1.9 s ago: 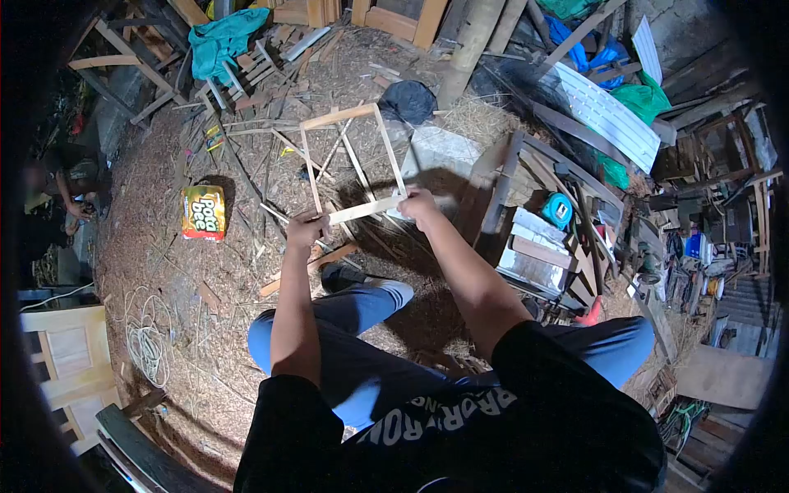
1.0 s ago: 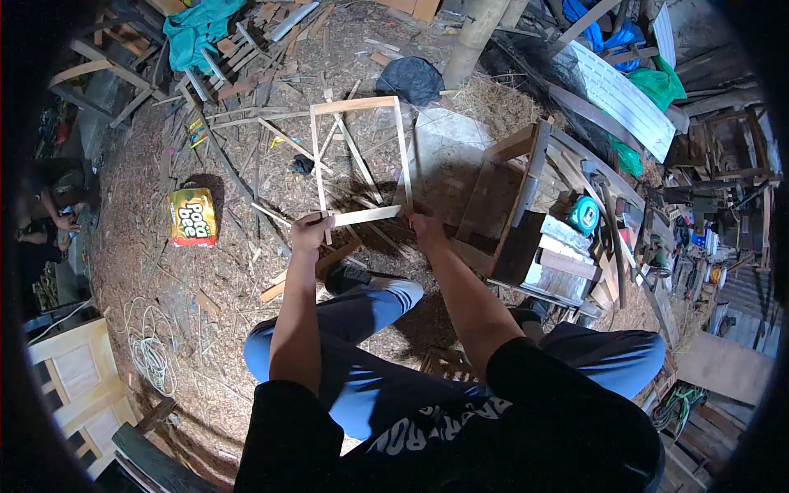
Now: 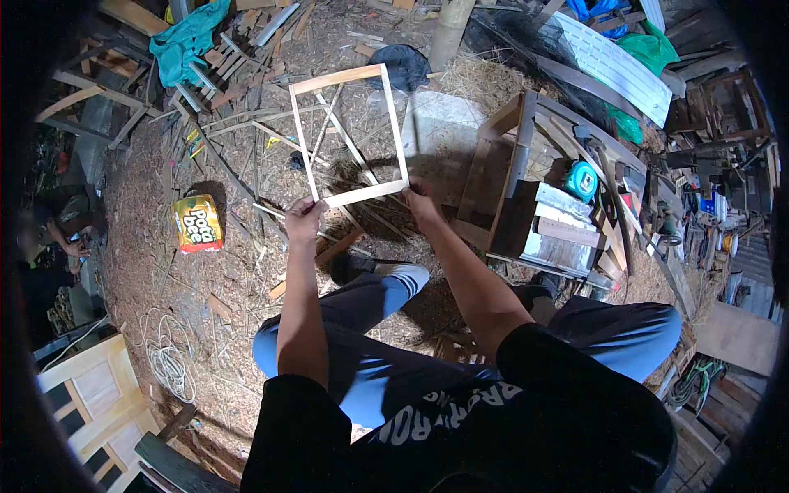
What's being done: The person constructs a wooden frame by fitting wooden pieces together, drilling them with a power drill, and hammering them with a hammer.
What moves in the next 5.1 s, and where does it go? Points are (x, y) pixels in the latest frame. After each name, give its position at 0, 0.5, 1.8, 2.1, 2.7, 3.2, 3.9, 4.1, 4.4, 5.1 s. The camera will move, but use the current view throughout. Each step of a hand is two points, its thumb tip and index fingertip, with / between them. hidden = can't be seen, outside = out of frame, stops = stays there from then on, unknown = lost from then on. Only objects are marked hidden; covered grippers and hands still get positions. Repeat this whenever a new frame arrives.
rectangular wooden frame: (349, 136) (389, 137) (392, 148) (383, 135) stops
left hand: (322, 201)/(319, 195) (335, 202)/(331, 202) (346, 196)/(343, 197) (353, 185)/(354, 180) (570, 178)/(558, 165) (548, 70)/(545, 75) (544, 79)/(534, 90) (546, 82)/(539, 89) (571, 97)/(568, 93) (543, 122)/(548, 123)
right hand: (402, 188)/(399, 183) (418, 191)/(420, 185) (423, 191)/(426, 173) (424, 177)/(426, 157) (654, 196)/(648, 185) (623, 127)/(621, 123) (623, 128)/(618, 123) (645, 140)/(641, 136) (636, 141)/(634, 141) (592, 146)/(589, 137)

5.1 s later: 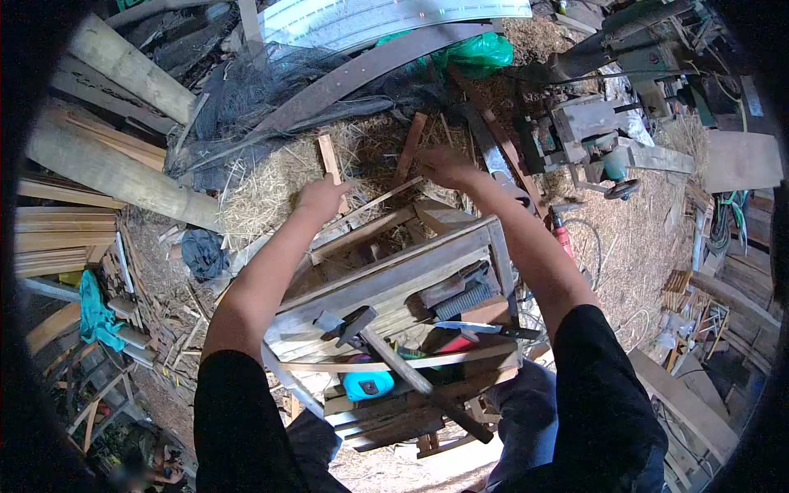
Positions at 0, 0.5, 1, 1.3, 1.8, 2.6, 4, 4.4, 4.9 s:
short pale wooden slat: (332, 168) (321, 156) (313, 159) (329, 227) (326, 451) (343, 490) outside outside (354, 487)
short orange-tan wooden slat: (468, 392) (468, 392) (468, 392) (468, 392) (468, 392) (442, 398) (438, 478) (404, 488) (341, 488)
reddish-brown wooden slat: (411, 147) (429, 131) (437, 176) (437, 176) hidden hidden hidden hidden hidden
left hand: (340, 201)/(351, 187) (331, 175)/(330, 167) (297, 195)/(297, 179) (305, 269)/(296, 253) (316, 476)/(305, 469) outside outside outside/(376, 490) outside/(335, 485)
right hand: (423, 169)/(414, 156) (416, 164)/(418, 150) (464, 148)/(467, 136) (476, 190)/(470, 175) (436, 432)/(445, 400) (463, 406)/(451, 397) outside/(452, 473) (424, 485)/(431, 467) (453, 384)/(458, 378)

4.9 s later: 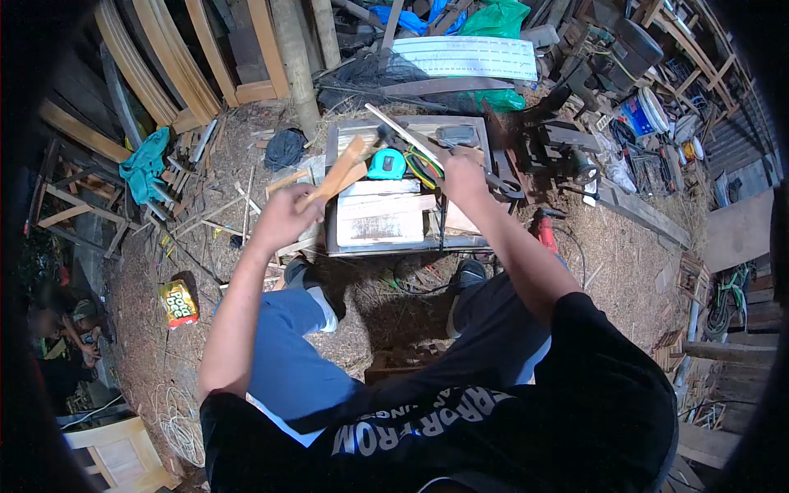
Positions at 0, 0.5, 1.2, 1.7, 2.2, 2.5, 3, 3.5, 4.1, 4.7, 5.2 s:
short pale wooden slat: (344, 181) (338, 167) (398, 206) (389, 219) stops
short orange-tan wooden slat: (335, 174) (323, 171) (391, 199) (383, 209) stops
long thin wooden strip: (411, 141) (418, 131) (428, 136) (402, 129) (284, 223) (262, 258) (268, 238) (322, 210) (362, 200) (338, 204) (328, 205)
left hand: (321, 202)/(320, 197) (308, 208)/(310, 192) (364, 220)/(368, 202) (282, 231)/(274, 215) (243, 254)/(249, 239) (244, 254)/(251, 244) (236, 233)/(231, 214) (320, 204)/(314, 176) (386, 201)/(373, 191) (335, 184)/(336, 162) (331, 190)/(347, 178)
right hand: (443, 170)/(447, 160) (454, 162)/(456, 149) (461, 174)/(463, 168) (444, 183)/(443, 172) (357, 261)/(356, 264) (342, 283)/(342, 276) (388, 231)/(385, 227) (441, 223)/(436, 216) (456, 209)/(451, 205) (485, 181)/(479, 173) (551, 167)/(545, 164)

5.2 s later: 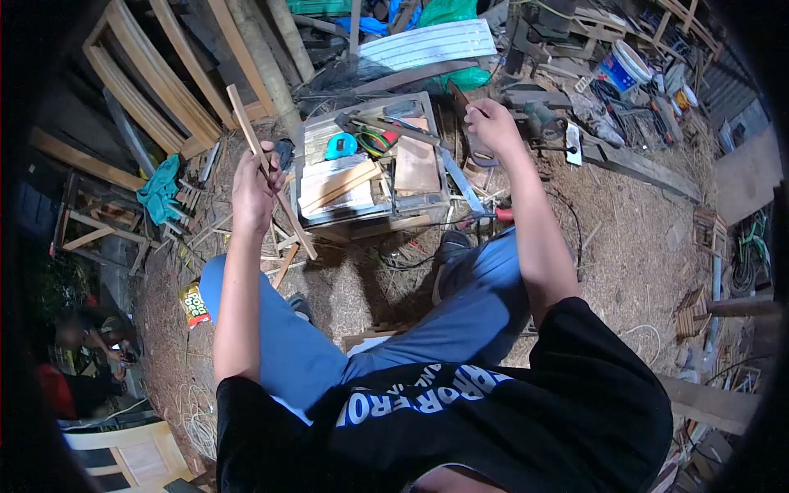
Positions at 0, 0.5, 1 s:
long thin wooden strip: (271, 173) (332, 175) (392, 158)
left hand: (256, 152)/(269, 144) (333, 156)/(340, 150) (395, 144)/(399, 139)
right hand: (470, 109)/(468, 109) (479, 127)/(475, 128) (474, 182)/(474, 182)

